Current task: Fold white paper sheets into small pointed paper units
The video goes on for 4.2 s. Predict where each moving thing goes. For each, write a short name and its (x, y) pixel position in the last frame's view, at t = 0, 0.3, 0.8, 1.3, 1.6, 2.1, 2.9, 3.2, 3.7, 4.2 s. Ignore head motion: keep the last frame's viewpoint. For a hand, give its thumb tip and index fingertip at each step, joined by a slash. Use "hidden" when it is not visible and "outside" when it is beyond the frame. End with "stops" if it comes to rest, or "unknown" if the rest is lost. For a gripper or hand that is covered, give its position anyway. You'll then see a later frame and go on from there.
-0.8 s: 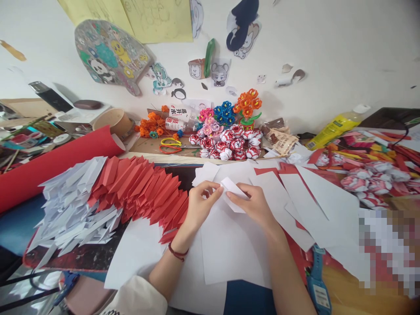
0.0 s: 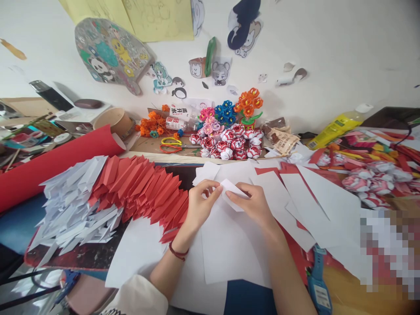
small folded white paper: (232, 193) (232, 193) (233, 193) (233, 192) (233, 193) (234, 196) (234, 194) (235, 196) (239, 181) (235, 173)
left hand: (222, 187)/(222, 189) (222, 187)/(223, 190) (224, 188)/(224, 192) (223, 188)/(224, 192) (224, 189)/(224, 194) (222, 188)/(222, 191) (224, 190)/(223, 198) (225, 189)/(224, 199) (230, 183)/(227, 186) (239, 183)/(228, 189)
right hand: (228, 192)/(231, 199) (228, 192)/(230, 198) (229, 193)/(231, 198) (228, 198)/(228, 198) (228, 193)/(229, 198) (229, 194)/(230, 199) (231, 192)/(236, 201) (231, 192)/(237, 200) (246, 190)/(245, 177) (244, 175)/(242, 179)

